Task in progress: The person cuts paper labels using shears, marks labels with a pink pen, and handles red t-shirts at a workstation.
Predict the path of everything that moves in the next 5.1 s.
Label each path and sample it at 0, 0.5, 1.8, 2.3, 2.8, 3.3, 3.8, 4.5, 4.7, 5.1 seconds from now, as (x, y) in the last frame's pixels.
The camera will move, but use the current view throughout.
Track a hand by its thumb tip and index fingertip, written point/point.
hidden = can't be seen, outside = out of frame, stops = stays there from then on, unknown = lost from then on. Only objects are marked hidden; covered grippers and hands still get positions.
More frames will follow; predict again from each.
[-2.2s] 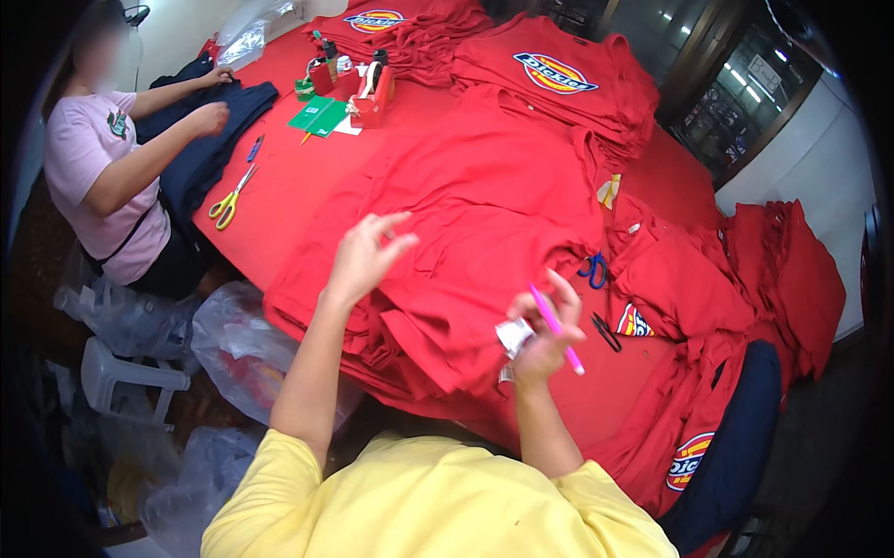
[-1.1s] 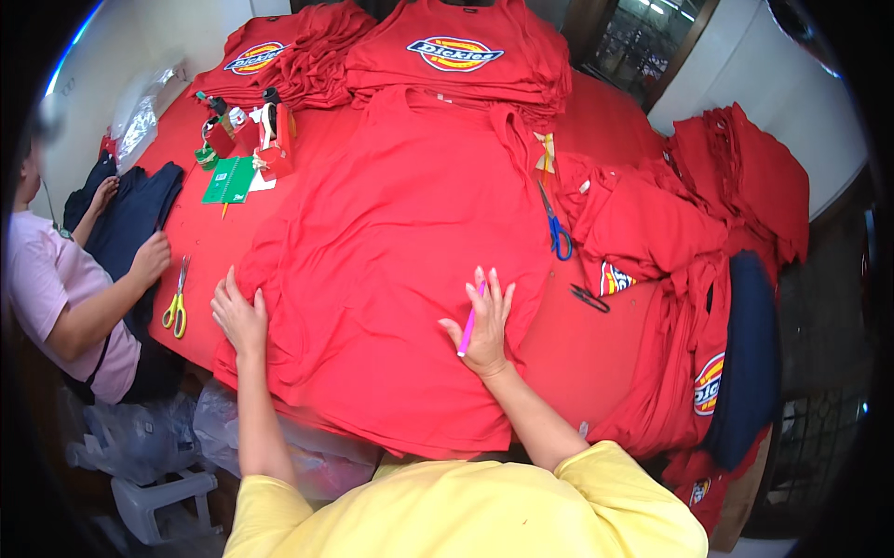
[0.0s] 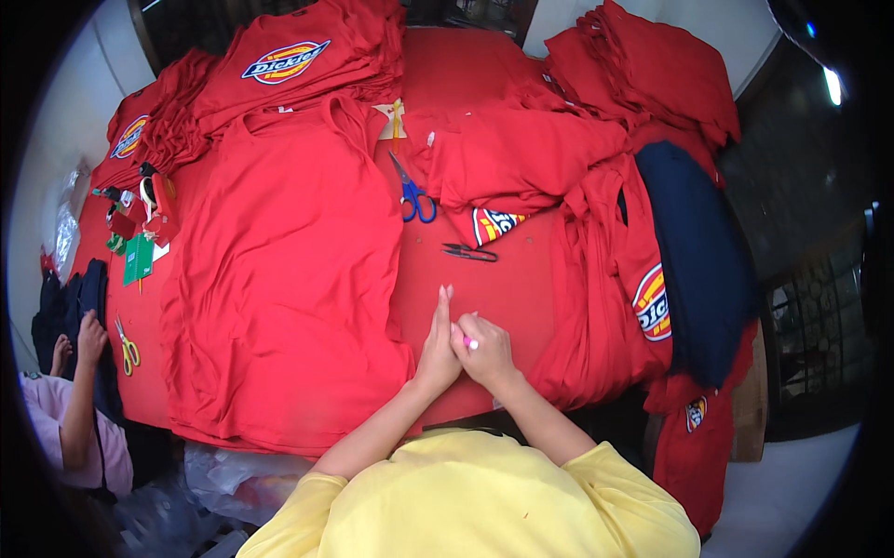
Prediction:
pink pen: (468, 342) (403, 165) (407, 148) stops
black thread snips: (471, 252) (471, 252) (471, 252) (471, 252) (471, 252) (471, 252) (471, 252) (475, 260) (492, 253) (464, 250)
red t-shirt: (293, 272) (293, 272) (283, 255) (271, 296) (284, 318) (293, 307) (295, 305) (299, 287) (292, 262) (300, 261)
stack of red t-shirts: (286, 283) (286, 283) (286, 283) (274, 306) (292, 330) (300, 319) (291, 322) stops
left hand: (469, 335)/(439, 287) (464, 331)/(444, 290) (339, 367)/(310, 345) (348, 355)/(317, 336) (216, 403)/(198, 417) (212, 332)/(185, 335) (254, 382)/(215, 382) (207, 415)/(226, 413) (168, 385)/(183, 355) (259, 370)/(258, 350)
right hand: (454, 328)/(465, 333) (400, 179)/(409, 152) (332, 137)/(353, 113) (355, 159)/(360, 144) (363, 281)/(356, 248) (362, 214)/(369, 182) (336, 424)/(313, 393) (488, 275)/(490, 260) (508, 267)/(510, 255) (475, 269)/(488, 254)

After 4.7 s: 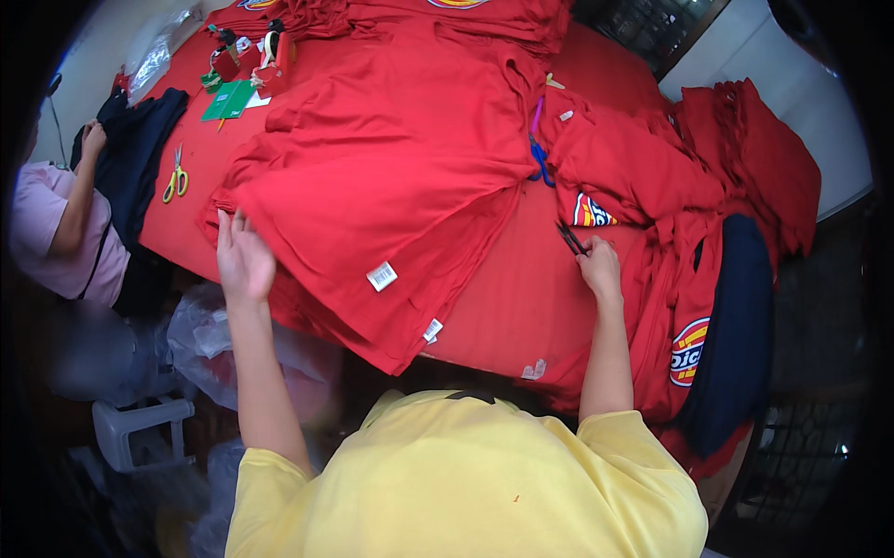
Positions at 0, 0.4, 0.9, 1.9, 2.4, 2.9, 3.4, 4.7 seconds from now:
blue-handled shears: (538, 153) (538, 153) (532, 148) (412, 350) stops
black thread snips: (573, 240) (552, 225) stops
red t-shirt: (398, 160) (406, 162) (399, 164) (382, 171) (386, 178) (384, 172) (386, 175) (381, 181)
left hand: (216, 215)/(247, 195) (319, 241)/(326, 224) (308, 238)/(318, 227) (361, 309)/(359, 287) (367, 313)/(366, 291) (371, 314)/(365, 286) (379, 318)/(367, 279) (373, 316)/(364, 278)
right hand: (582, 259)/(587, 249) (555, 246)/(571, 238) (543, 169)/(543, 165) (445, 374)/(438, 327) (444, 371)/(432, 329) (443, 370)/(431, 331) (444, 367)/(429, 328) (442, 366)/(427, 325)

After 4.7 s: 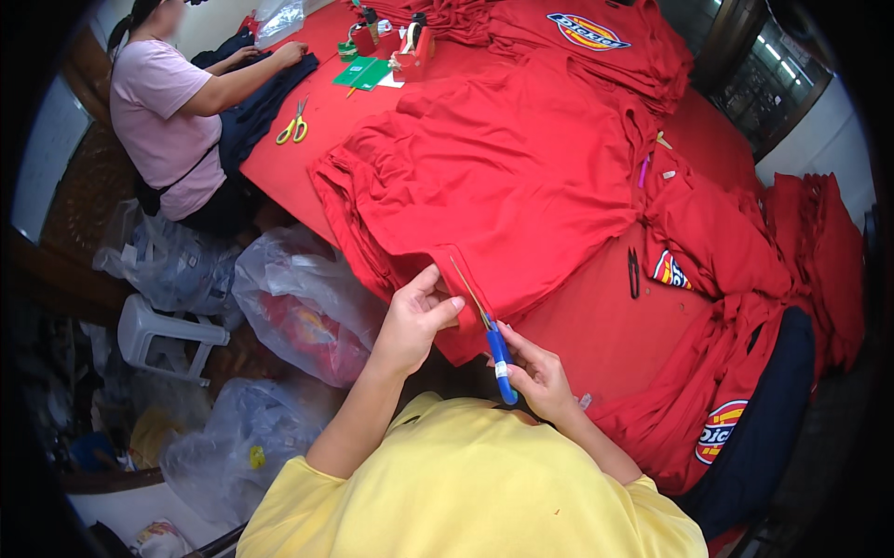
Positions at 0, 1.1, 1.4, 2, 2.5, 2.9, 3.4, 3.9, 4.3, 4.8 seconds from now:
blue-handled shears: (493, 333) (489, 325) (494, 323) (482, 318) (477, 310) (476, 307) (462, 297) (451, 284) stops
red t-shirt: (503, 181) (499, 182) (494, 182) (490, 186) (489, 183) (488, 182) (484, 177) stops
left hand: (460, 297)/(462, 262) (457, 301)/(456, 261) (452, 295)/(447, 257) (449, 291)/(447, 253) (442, 280)/(442, 246) (435, 273)/(434, 238) (429, 271)/(426, 233) (420, 263)/(418, 225) (411, 254)/(413, 225) (406, 253)/(406, 219)
right hand: (503, 365)/(502, 324) (499, 359)/(501, 313) (503, 358)/(505, 316) (495, 346)/(495, 306) (489, 342)/(490, 300) (487, 338)/(488, 299) (478, 325)/(477, 285) (464, 315)/(467, 273) (465, 309)/(464, 268) (459, 319)/(460, 271)

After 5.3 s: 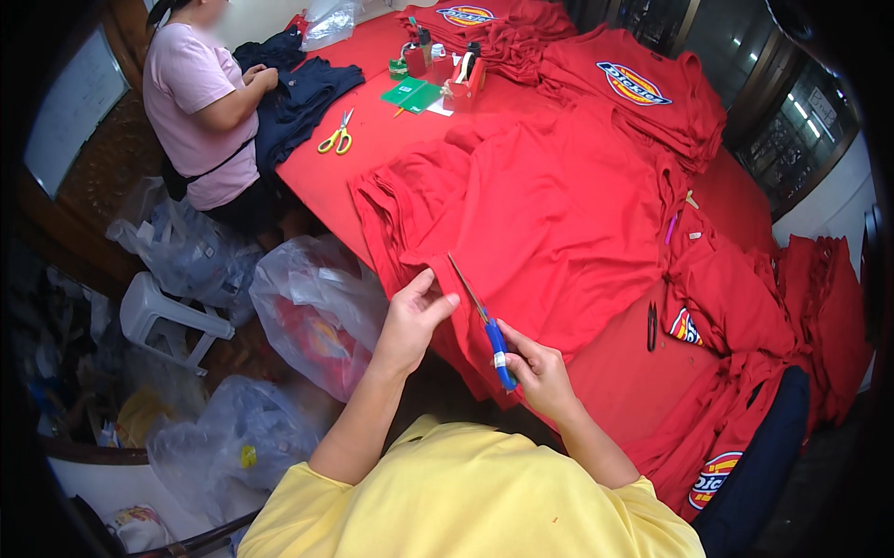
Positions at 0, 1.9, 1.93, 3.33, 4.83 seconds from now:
left hand: (453, 296)/(454, 266) (468, 307)/(468, 270) (464, 304)/(464, 269) (465, 301)/(465, 268) (449, 277)/(457, 269)

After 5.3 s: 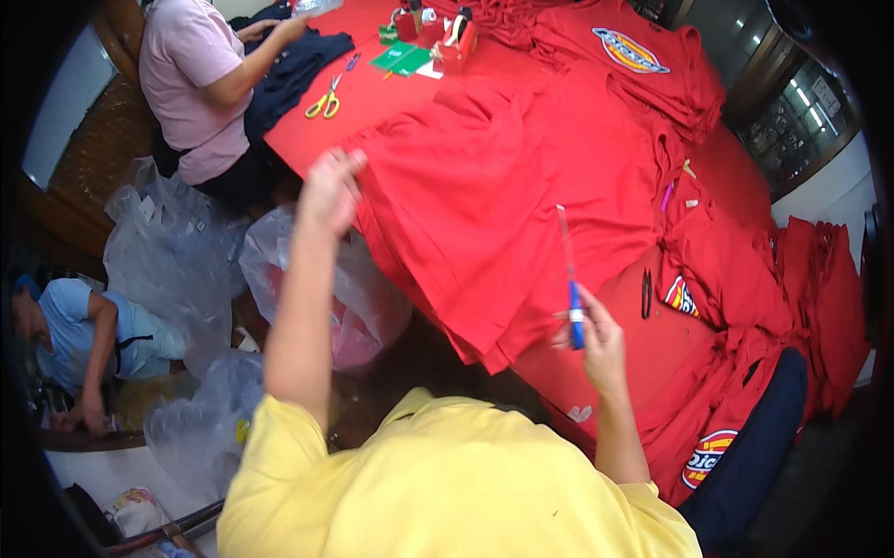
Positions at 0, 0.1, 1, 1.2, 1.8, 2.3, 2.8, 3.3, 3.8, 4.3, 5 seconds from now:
blue-handled shears: (573, 286) (606, 324) (618, 362) (618, 362) (618, 362) (618, 362) (623, 378) (623, 385) (498, 318) (478, 310) (482, 318)
red t-shirt: (517, 202) (510, 202) (512, 196) (508, 192) (572, 140) (573, 147) stops
red t-shirt: hidden hidden hidden hidden (478, 236) (463, 231) (473, 239) (479, 230) (487, 213) stops
left hand: (363, 156)/(351, 156) (328, 128)/(323, 120) (356, 270)/(351, 269) (363, 154)/(354, 149) (463, 38)/(454, 31) (353, 152)/(331, 145) (412, 255)/(393, 269) (412, 211)/(405, 229) (432, 253)/(433, 245) (439, 269)/(443, 253) (450, 276)/(451, 257)
right hand: (580, 321)/(575, 290) (613, 351)/(612, 325) (511, 411)/(507, 406) (499, 383)/(504, 368) (671, 209)/(682, 205) (442, 316)/(431, 282) (629, 402)/(640, 379) (633, 410)/(642, 386) (500, 356)/(505, 319) (480, 357)/(498, 313) (485, 358)/(498, 319)

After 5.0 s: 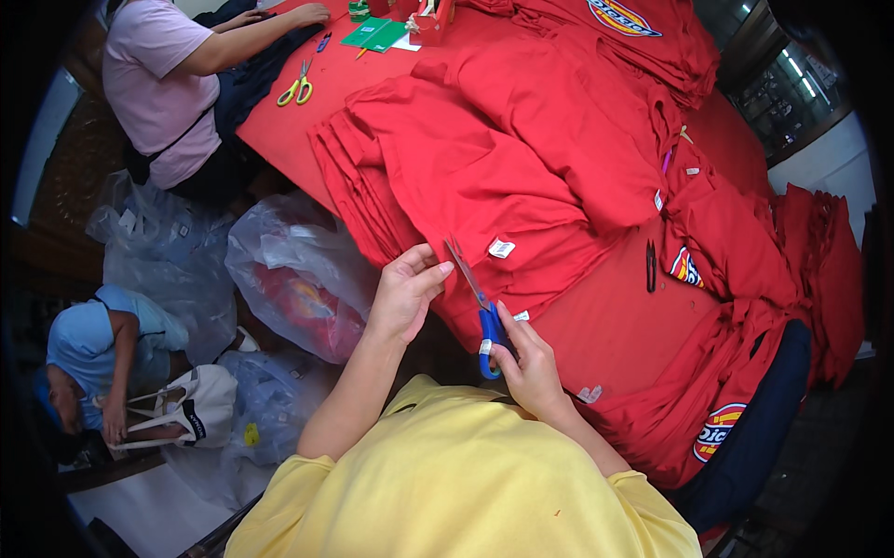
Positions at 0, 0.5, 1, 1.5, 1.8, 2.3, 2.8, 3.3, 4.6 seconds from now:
blue-handled shears: (486, 311) (489, 311) (493, 313) (488, 304) (495, 304) (524, 260) (533, 256) (500, 316) (499, 310)
left hand: (447, 266)/(446, 245) (452, 269)/(454, 250) (454, 271)/(456, 250) (455, 274)/(458, 245) (453, 275)/(459, 246) (474, 279)/(478, 262) (460, 261)/(471, 256) (452, 271)/(459, 247) (465, 290)/(459, 252)
right hand: (491, 349)/(501, 307) (491, 347)/(507, 301) (498, 348)/(509, 306) (498, 339)/(500, 302) (516, 331)/(498, 305) (493, 298)/(521, 257) (505, 295)/(524, 256) (509, 355)/(518, 310) (513, 343)/(507, 308)

